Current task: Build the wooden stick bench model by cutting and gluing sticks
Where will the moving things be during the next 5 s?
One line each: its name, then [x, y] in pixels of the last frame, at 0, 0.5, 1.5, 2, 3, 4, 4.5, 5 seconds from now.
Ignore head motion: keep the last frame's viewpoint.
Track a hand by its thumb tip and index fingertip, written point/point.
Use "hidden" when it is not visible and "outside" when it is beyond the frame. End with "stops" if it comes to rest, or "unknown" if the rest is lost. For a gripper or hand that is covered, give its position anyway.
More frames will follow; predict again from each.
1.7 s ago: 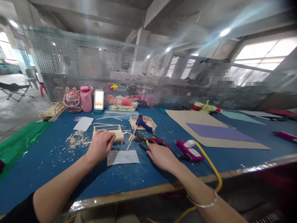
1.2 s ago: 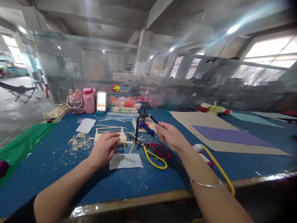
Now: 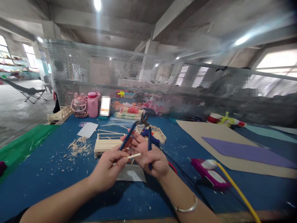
blue-handled cutting pliers: [140, 133] [139, 135] [127, 147] [125, 148] [145, 153] [150, 152] stops
thin wooden stick: [128, 158] [128, 165] [117, 137] [117, 138] [117, 146] [109, 161] [120, 136] [114, 132]
left hand: [128, 157]/[133, 162] [130, 164]/[130, 175] [115, 141]/[116, 150] [114, 142]/[117, 151] [118, 144]/[120, 147] [121, 161]/[132, 156] [71, 126]/[74, 121] [89, 130]/[90, 134]
right hand: [145, 163]/[129, 131] [148, 162]/[129, 132] [140, 161]/[124, 139] [132, 158]/[123, 140] [158, 165]/[147, 151] [127, 158]/[131, 167] [136, 143]/[138, 149] [127, 133]/[126, 137]

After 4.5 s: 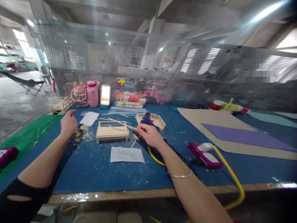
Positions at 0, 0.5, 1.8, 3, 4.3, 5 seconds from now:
thin wooden stick: [122, 123] [115, 120] [123, 115] [115, 117] [111, 125] [113, 126]
left hand: [74, 115]/[76, 111] [92, 119]/[93, 123] [115, 135]/[113, 140] [97, 121]/[101, 120] [101, 125]/[100, 127] [103, 126]/[101, 128]
right hand: [137, 129]/[138, 135] [128, 121]/[127, 124] [118, 132]/[118, 129] [125, 129]/[123, 132] [124, 124]/[121, 125] [134, 128]/[124, 125]

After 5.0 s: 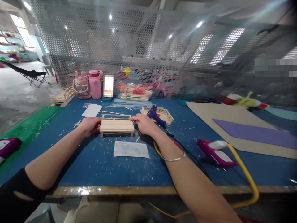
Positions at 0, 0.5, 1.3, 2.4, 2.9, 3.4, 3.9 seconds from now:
thin wooden stick: [116, 119] [117, 120] hidden [116, 128] [118, 127] [127, 130] [128, 130]
left hand: [106, 119]/[103, 121] [102, 116]/[101, 118] [128, 136]/[123, 116] [96, 117]/[97, 120] [109, 123]/[109, 119] [126, 143]/[124, 130] [127, 143]/[125, 130]
right hand: [139, 121]/[128, 119] [152, 130]/[151, 131] [141, 128]/[137, 127] [132, 132]/[128, 129] [132, 132]/[128, 130] [143, 123]/[138, 123] [138, 131]/[135, 135]

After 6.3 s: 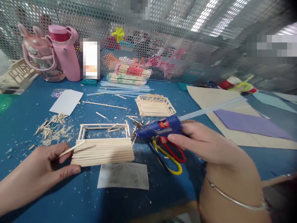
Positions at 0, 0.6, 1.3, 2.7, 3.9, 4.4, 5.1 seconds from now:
blue hot glue gun: [161, 128] [161, 128] [104, 122] [160, 100] [160, 103] stops
wooden stick bench model: [103, 146] [104, 147] [113, 143] [109, 143] stops
thin wooden stick: [71, 150] [71, 150] [85, 159] [80, 141] [114, 131] [108, 136] [98, 136]
left hand: [75, 166]/[57, 168] [77, 164]/[57, 166] [84, 164]/[77, 167] [68, 148]/[77, 145] [107, 135]/[109, 141] [60, 108]/[68, 103] [87, 148]/[78, 161]
right hand: [166, 135]/[165, 141] [166, 134]/[167, 138] [105, 126]/[111, 136] [164, 104]/[164, 96] [154, 133]/[157, 120] [147, 133]/[142, 129] [106, 134]/[99, 139]

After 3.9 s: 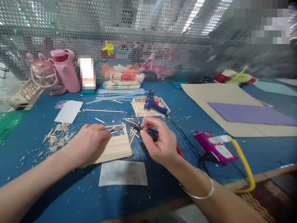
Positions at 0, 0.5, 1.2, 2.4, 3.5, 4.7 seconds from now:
thin wooden stick: [110, 133] [105, 137] [97, 139] [106, 138] stops
left hand: [105, 138]/[107, 143] [63, 117]/[69, 112] [87, 150]/[80, 162] [84, 155]/[79, 141] [99, 164]/[100, 149] [124, 155]/[122, 137]
right hand: [143, 131]/[144, 119] [137, 131]/[133, 129] [104, 136]/[98, 142] [133, 126]/[129, 124] [130, 147]/[125, 133] [140, 136]/[128, 135]

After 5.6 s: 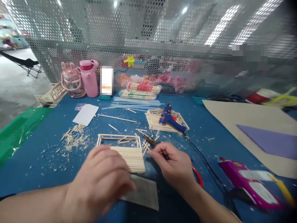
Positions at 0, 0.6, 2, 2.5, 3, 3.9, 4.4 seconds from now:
thin wooden stick: [117, 118] [120, 118] [141, 128] [119, 140] [119, 143] [131, 145] [131, 145]
left hand: [128, 177]/[130, 176] [106, 111]/[103, 115] [92, 130]/[89, 137] [96, 136]/[95, 139] [98, 139]/[96, 136] [125, 175]/[126, 147] [125, 167]/[127, 147]
right hand: [149, 149]/[154, 156] [152, 144]/[152, 152] [157, 145]/[154, 144] [144, 144]/[139, 145] [143, 143]/[136, 145] [145, 146]/[139, 150] [145, 147]/[141, 148]

